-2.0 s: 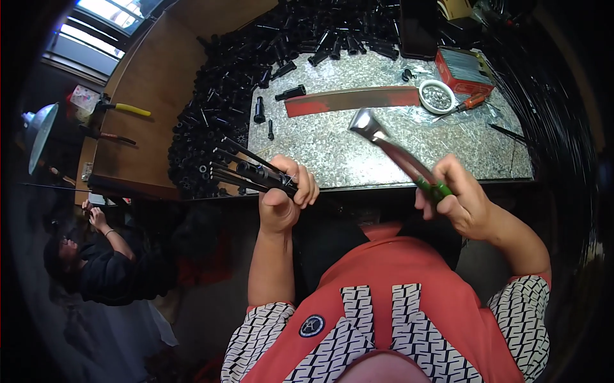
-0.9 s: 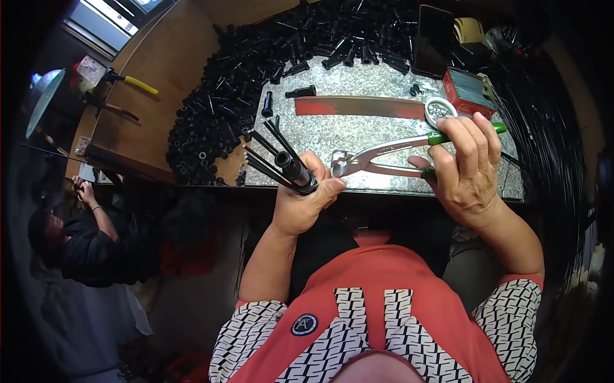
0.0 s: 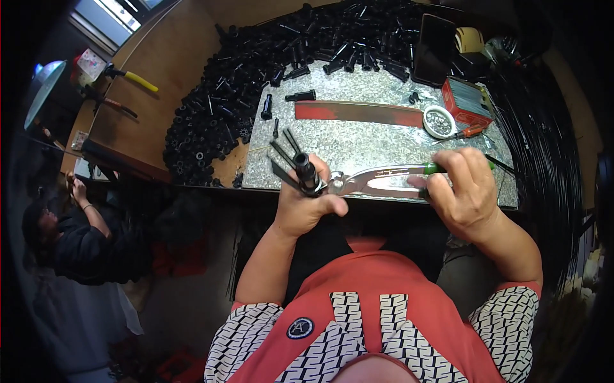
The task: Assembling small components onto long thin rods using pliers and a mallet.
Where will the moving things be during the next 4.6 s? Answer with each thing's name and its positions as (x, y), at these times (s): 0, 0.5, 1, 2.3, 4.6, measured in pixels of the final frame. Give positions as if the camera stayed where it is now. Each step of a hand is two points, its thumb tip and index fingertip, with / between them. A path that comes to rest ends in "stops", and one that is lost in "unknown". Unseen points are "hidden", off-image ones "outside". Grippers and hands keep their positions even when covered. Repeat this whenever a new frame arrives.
green-handled pliers: (393, 181) (401, 239) (394, 239) (384, 228) (416, 112)
bundle of thin black umbrella ribs: (304, 174) (333, 209) (329, 205) (321, 195) (311, 193)
left hand: (350, 207)/(322, 185) (356, 248)/(363, 202) (351, 245)/(361, 203) (352, 244)/(360, 203) (361, 215)/(331, 163)
right hand: (430, 180)/(443, 182) (424, 283)/(407, 254) (418, 257)/(423, 262) (411, 270)/(401, 245) (445, 121)/(443, 121)

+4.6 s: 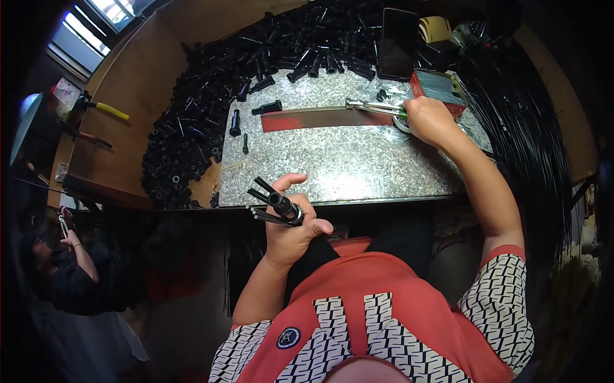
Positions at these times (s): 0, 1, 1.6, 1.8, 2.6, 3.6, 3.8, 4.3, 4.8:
green-handled pliers: (386, 110) (344, 187) (343, 192) (351, 184) (341, 186) (321, 217) (320, 217) (328, 213) (330, 220)
bundle of thin black umbrella ribs: (283, 208) (307, 202) (322, 201) (323, 200) (300, 205) (254, 213) (256, 212) (271, 210) (269, 211)
left hand: (335, 224)/(300, 176) (356, 227)/(322, 176) (361, 230)/(330, 176) (357, 226)/(321, 174) (336, 235)/(310, 172) (293, 240)/(298, 192) (292, 242)/(299, 199) (312, 237)/(309, 194) (319, 236)/(304, 195)
right hand: (416, 115)/(414, 116) (332, 210)/(335, 202) (337, 212)/(332, 203) (339, 208)/(336, 202) (326, 211)/(324, 204) (368, 218)/(332, 199) (366, 216)/(331, 198) (377, 205)/(340, 191) (377, 221)/(340, 192)

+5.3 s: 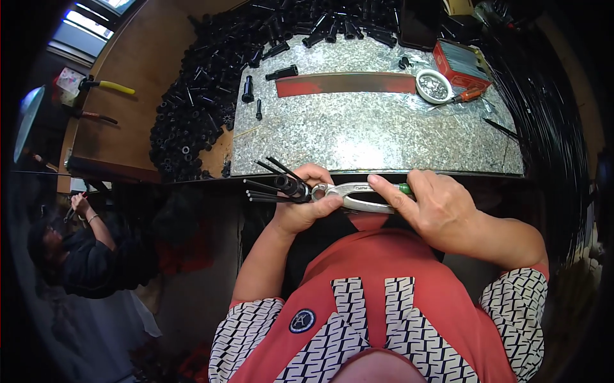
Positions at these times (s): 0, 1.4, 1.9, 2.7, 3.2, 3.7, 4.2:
green-handled pliers: (365, 196) (460, 123) stops
bundle of thin black umbrella ribs: (288, 188) (452, 191) (354, 170) (388, 197) (366, 156) (356, 127) (359, 127)
left hand: (341, 203)/(328, 183) (263, 164)/(325, 167) (334, 176)/(300, 102) (396, 161)/(406, 146) (365, 98)/(357, 90) (226, 107)/(218, 113) (242, 86)/(239, 77)
right hand: (410, 203)/(375, 178) (457, 213)/(446, 184) (357, 209)/(370, 198) (410, 212)/(381, 169) (365, 118)/(363, 116) (354, 96)/(352, 99) (352, 97)/(357, 102)

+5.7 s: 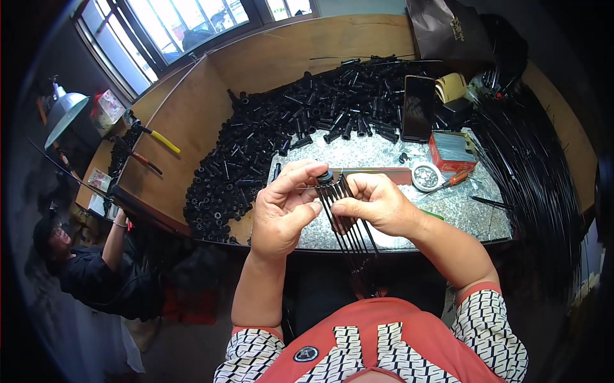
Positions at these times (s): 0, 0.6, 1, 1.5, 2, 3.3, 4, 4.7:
bundle of thin black umbrella ribs: (350, 225) (349, 225) (348, 227) (349, 228) (347, 228) (338, 238) (344, 248) (323, 231)
black plastic ring cap: (325, 176) (322, 179) (318, 179) (317, 179) (319, 180) (313, 194) (324, 208) (295, 191)
left hand: (319, 206)/(323, 167) (325, 199)/(319, 169) (322, 197)/(317, 170) (320, 199)/(315, 169) (320, 198)/(318, 170) (308, 212)/(305, 193) (313, 218)/(322, 193) (307, 202)/(294, 180)
right hand: (336, 204)/(339, 207) (333, 207)/(338, 210) (332, 206)/(335, 209) (332, 205)/(335, 210) (330, 206)/(339, 211) (328, 211)/(327, 220) (334, 227)/(326, 232) (315, 218)/(334, 216)

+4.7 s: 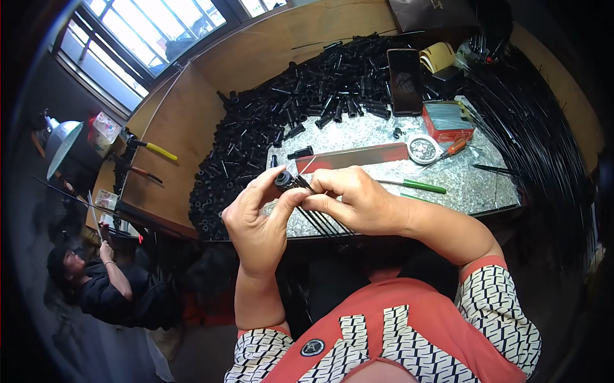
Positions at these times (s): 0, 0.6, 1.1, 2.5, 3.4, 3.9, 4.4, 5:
green-handled pliers: (403, 188) (403, 188) (403, 188) (384, 191) (377, 246) (377, 258) (380, 241) (376, 246)
bundle of thin black umbrella ribs: (317, 215) (319, 231) (310, 234) (318, 237) (326, 246) (322, 249) (333, 247) (331, 248)
black plastic ring cap: (284, 179) (280, 200) (272, 211) (312, 229) (322, 241) (318, 245) (331, 243) (328, 245)
left hand: (296, 188)/(281, 169) (305, 199)/(290, 191) (288, 200)/(272, 190) (352, 236)/(317, 209) (352, 265)/(338, 228) (343, 271)/(339, 240) (359, 271)/(350, 229) (355, 268)/(347, 226)
right hand: (306, 203)/(325, 200) (299, 215)/(317, 208) (349, 218)/(359, 204) (409, 183)/(413, 169) (402, 264)/(408, 248) (404, 253)/(408, 274) (421, 242)/(393, 214) (399, 257)/(399, 243)

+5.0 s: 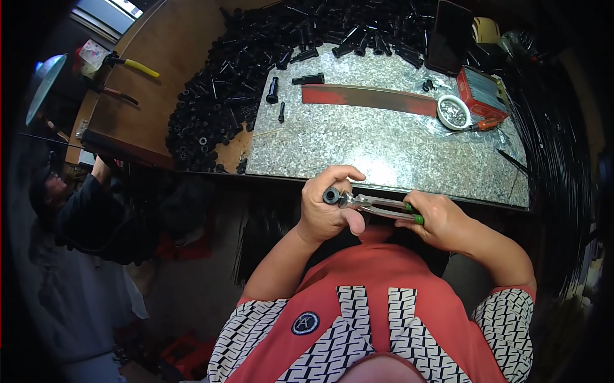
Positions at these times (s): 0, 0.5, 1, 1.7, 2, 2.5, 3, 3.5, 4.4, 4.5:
green-handled pliers: (382, 206) (453, 124) (432, 102) (438, 94) (431, 123) (405, 164) (410, 171) (407, 167) (396, 159) (399, 172)
black plastic ring cap: (331, 196) (344, 185) (357, 199) (332, 220) (333, 194) (340, 197) (342, 202) stops
left hand: (362, 233)/(356, 176) (378, 217)/(360, 159) (389, 246)/(372, 165) (372, 256)/(346, 183) (379, 224)/(344, 158) (383, 231)/(350, 158) (382, 237)/(351, 164) (380, 235)/(348, 164) (380, 238)/(353, 162) (383, 237)/(347, 163)
right hand: (404, 224)/(408, 208) (468, 146)/(469, 138) (459, 117)/(460, 116) (456, 111)/(463, 110) (398, 165)/(397, 160) (363, 200)/(365, 192) stops

